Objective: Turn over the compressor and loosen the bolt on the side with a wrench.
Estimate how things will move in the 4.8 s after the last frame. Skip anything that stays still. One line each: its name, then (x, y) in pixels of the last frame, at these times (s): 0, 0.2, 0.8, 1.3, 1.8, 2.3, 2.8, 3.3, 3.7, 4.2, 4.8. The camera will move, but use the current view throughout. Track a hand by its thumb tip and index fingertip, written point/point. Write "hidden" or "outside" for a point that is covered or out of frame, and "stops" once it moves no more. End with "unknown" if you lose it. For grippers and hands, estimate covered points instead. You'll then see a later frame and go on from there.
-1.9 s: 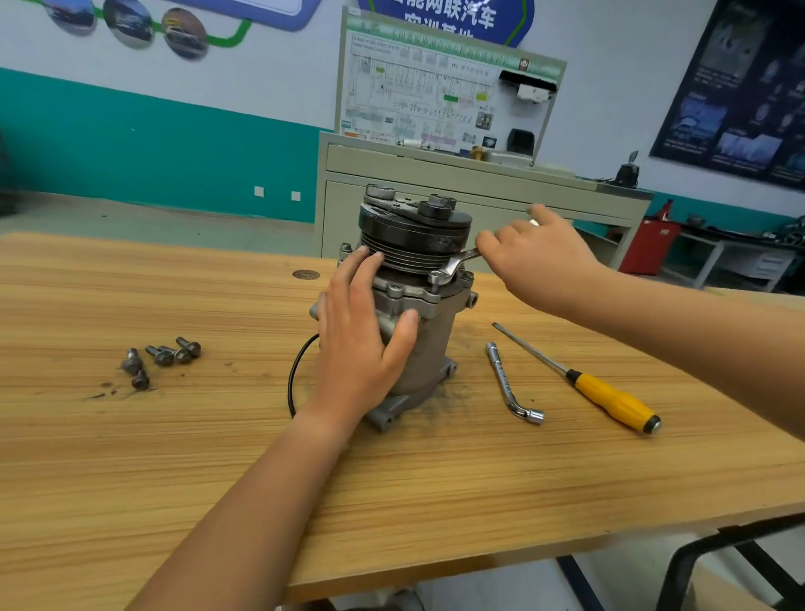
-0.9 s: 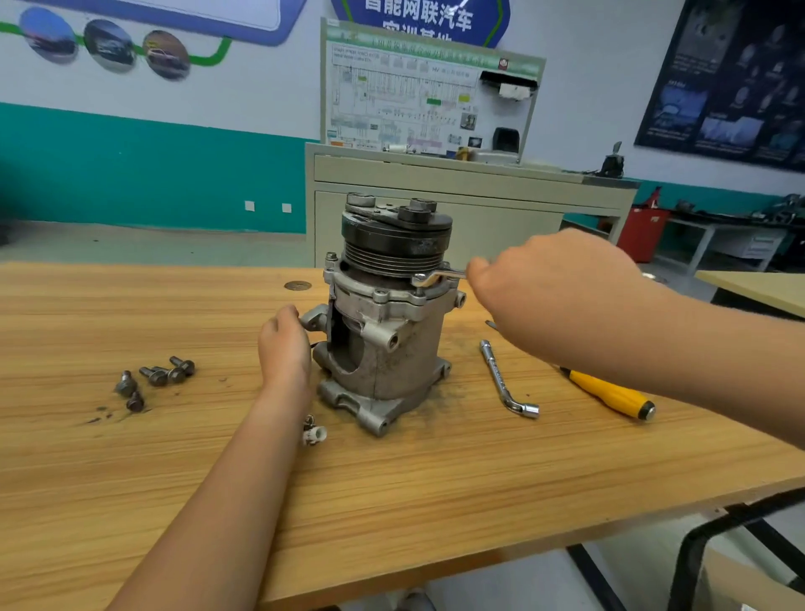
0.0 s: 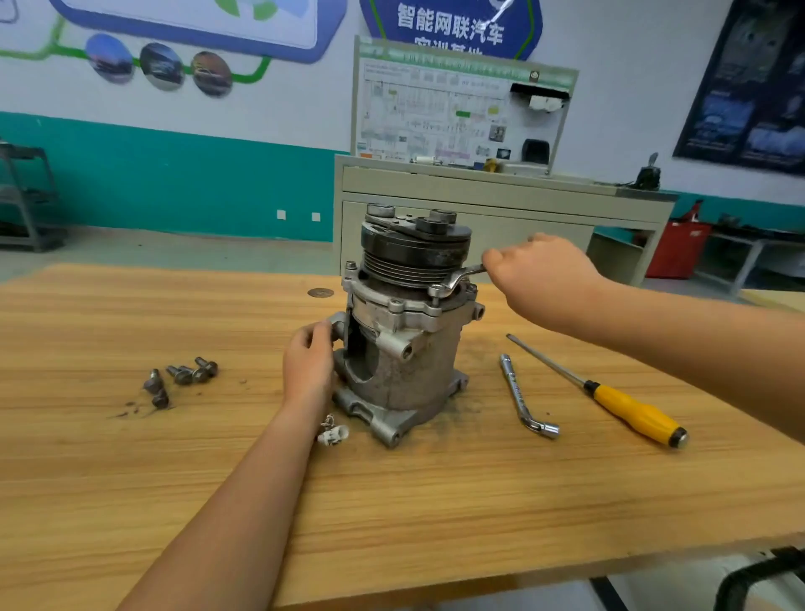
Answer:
silver offset ring wrench: (478, 270) (470, 269) (503, 304) (487, 277) (471, 264) (504, 291) (471, 288) (476, 271) (549, 235) (495, 289) (492, 277)
right hand: (512, 267)/(496, 266) (491, 268)/(480, 262) (516, 308)/(504, 307) (505, 282)/(505, 270) (497, 257)/(474, 240) (532, 298)/(499, 265) (520, 299)/(508, 305) (505, 264)/(486, 262) (541, 262)/(519, 237) (539, 300)/(526, 307) (523, 274)/(523, 277)

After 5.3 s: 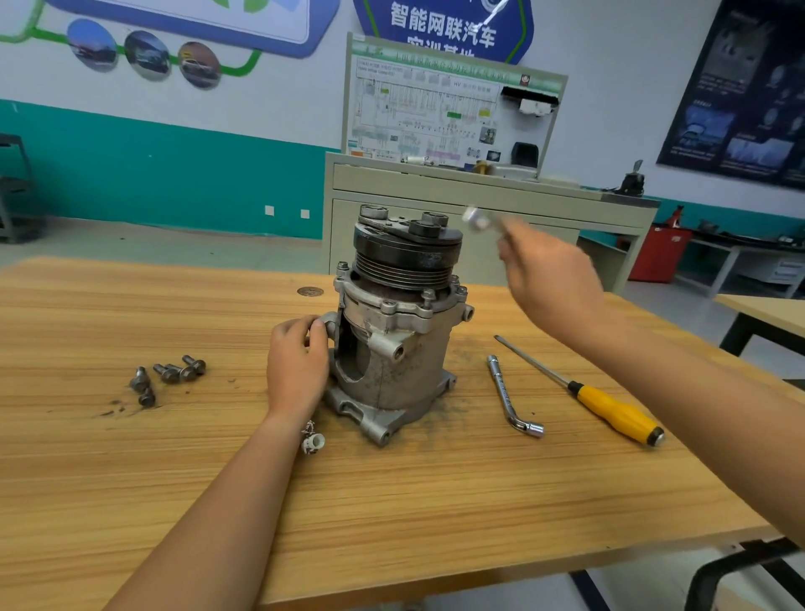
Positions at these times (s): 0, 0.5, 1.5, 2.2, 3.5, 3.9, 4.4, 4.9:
silver offset ring wrench: (496, 227) (490, 300) (469, 288) (479, 278) (451, 288) (457, 273) (513, 272) (450, 287)
left hand: (315, 320)/(316, 313) (314, 320)/(316, 313) (314, 321)/(334, 329) (315, 319)/(336, 322) stops
right hand: (498, 238)/(489, 216) (515, 306)/(491, 297) (522, 299)/(495, 296) (517, 283)/(491, 269) (499, 302)/(503, 314) (490, 275)/(469, 263) (537, 285)/(516, 271) (495, 309)/(481, 315)

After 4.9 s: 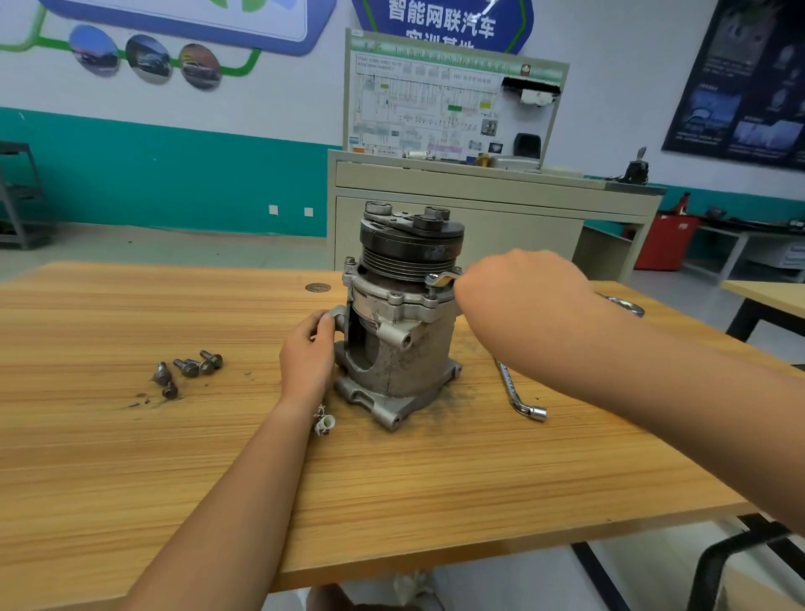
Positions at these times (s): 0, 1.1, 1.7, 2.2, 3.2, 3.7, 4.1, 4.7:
silver offset ring wrench: (452, 277) (468, 274) (493, 210) (486, 282) (482, 261) (481, 273) (462, 260) (493, 283)
left hand: (326, 313)/(348, 318) (324, 314)/(348, 319) (326, 314)/(347, 316) (314, 315)/(318, 343) (314, 305)/(315, 341) (312, 307)/(313, 341) (300, 306)/(321, 333) (301, 309)/(316, 338)
right hand: (495, 297)/(482, 303) (489, 277)/(473, 253) (504, 236)/(502, 222) (511, 289)/(501, 291) (528, 275)/(497, 261) (501, 275)/(491, 268) (487, 258)/(470, 249) (515, 295)/(493, 278)

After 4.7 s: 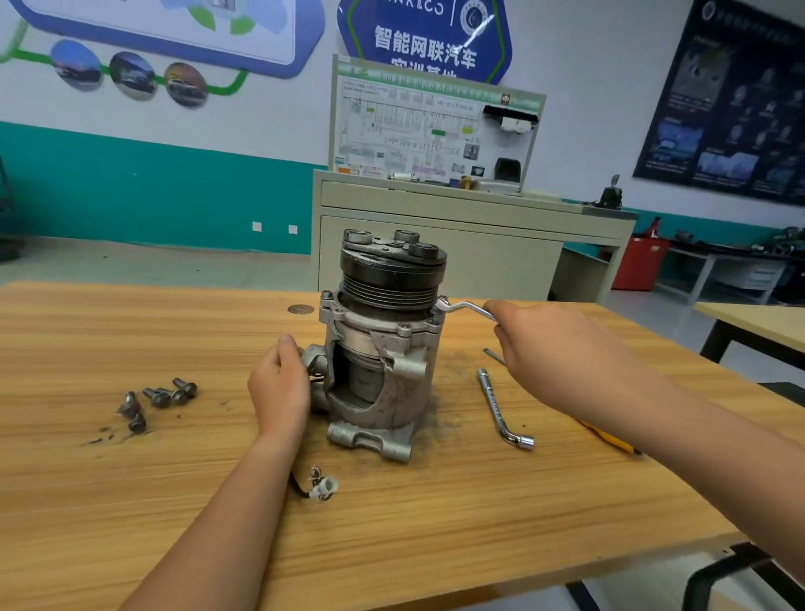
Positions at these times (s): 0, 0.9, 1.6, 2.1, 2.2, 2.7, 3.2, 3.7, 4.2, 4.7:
silver offset ring wrench: (481, 311) (446, 289) (475, 311) (469, 296) (467, 299) (460, 301) (463, 304) (467, 294) (502, 202) (466, 307)
left hand: (283, 336)/(299, 366) (289, 328)/(310, 364) (292, 328)/(312, 364) (293, 329)/(313, 363) (293, 330)/(314, 364) (293, 335)/(316, 360) (296, 341)/(312, 364) (296, 341)/(314, 365) (296, 339)/(317, 364) (294, 339)/(310, 364)
right hand: (502, 324)/(480, 306) (464, 277)/(444, 268) (508, 325)/(491, 317) (497, 303)/(502, 305) (494, 308)/(499, 310) (497, 310)/(495, 311) (502, 322)/(493, 313) (497, 296)/(492, 299) (495, 229)/(502, 228) (503, 329)/(489, 332)

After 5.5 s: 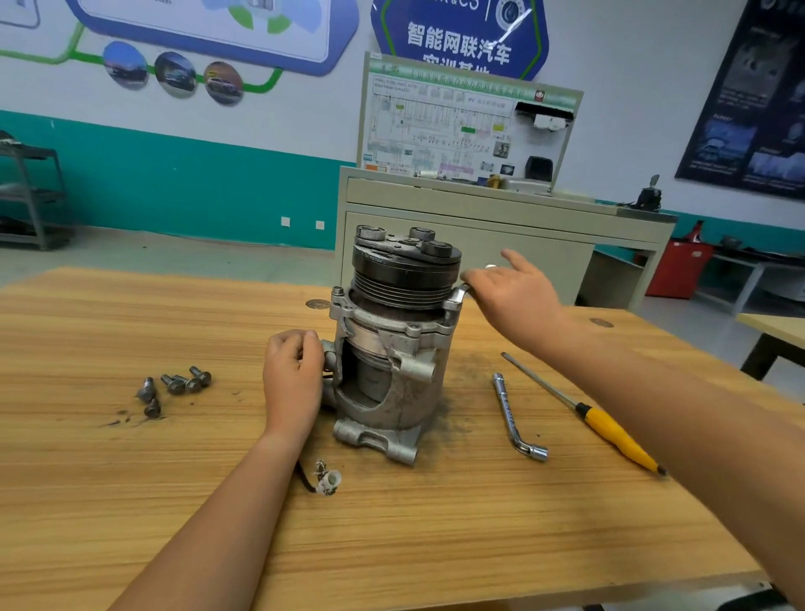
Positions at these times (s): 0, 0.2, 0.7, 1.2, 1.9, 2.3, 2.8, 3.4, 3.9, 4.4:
metal compressor with black pulley: (392, 345) (392, 345) (395, 347) (418, 347) (416, 348) (414, 346) (414, 347) (412, 345) stops
silver offset ring wrench: (463, 287) (498, 270) (495, 309) (507, 345) (515, 389) (510, 385) (521, 386) (515, 384) (514, 361) (506, 336)
long dark bolt: (445, 314) (445, 314) (445, 314) (397, 315) (144, 379) (115, 425) stops
left hand: (311, 334)/(325, 362) (309, 333)/(325, 355) (318, 323)/(331, 343) (374, 298)/(376, 299) (141, 372)/(145, 360) (128, 425)/(117, 417) (394, 319)/(359, 266) (373, 327)/(370, 295) (317, 320)/(349, 335) (322, 322)/(337, 351)
right hand: (493, 288)/(481, 278) (483, 279)/(479, 289) (459, 301)/(457, 308) (461, 336)/(464, 334) (470, 365)/(479, 343) (473, 369)/(467, 351) (472, 369)/(487, 349) (492, 371)/(470, 361) (516, 367)/(495, 348) (503, 343)/(484, 290)

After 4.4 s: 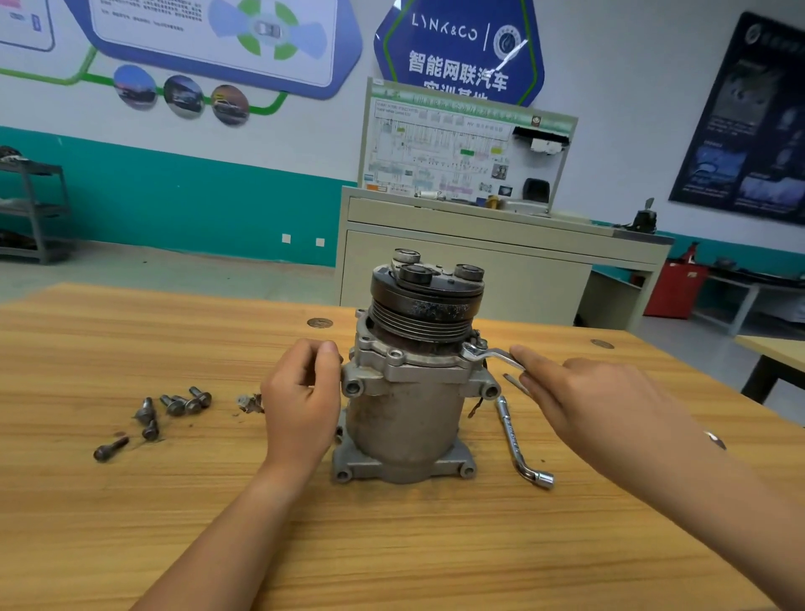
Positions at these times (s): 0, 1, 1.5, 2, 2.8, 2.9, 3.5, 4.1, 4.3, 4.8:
silver offset ring wrench: (513, 362) (516, 352) (510, 349) (491, 327) (511, 363) (505, 362) (490, 347) (545, 310) (533, 369) (497, 348)
left hand: (329, 345)/(343, 374) (363, 352)/(343, 323) (364, 349)/(346, 328) (361, 359)/(372, 335) (352, 347)/(341, 316) (362, 353)/(344, 312) (382, 366)/(364, 316) (382, 371)/(370, 322) (380, 370)/(370, 330) (377, 370)/(371, 331)
right hand: (511, 369)/(490, 315) (511, 352)/(503, 344) (526, 358)/(497, 326) (545, 336)/(506, 312) (537, 374)/(498, 334) (539, 376)/(491, 330) (518, 346)/(477, 309) (547, 337)/(529, 295) (552, 379)/(518, 330) (549, 370)/(514, 355)

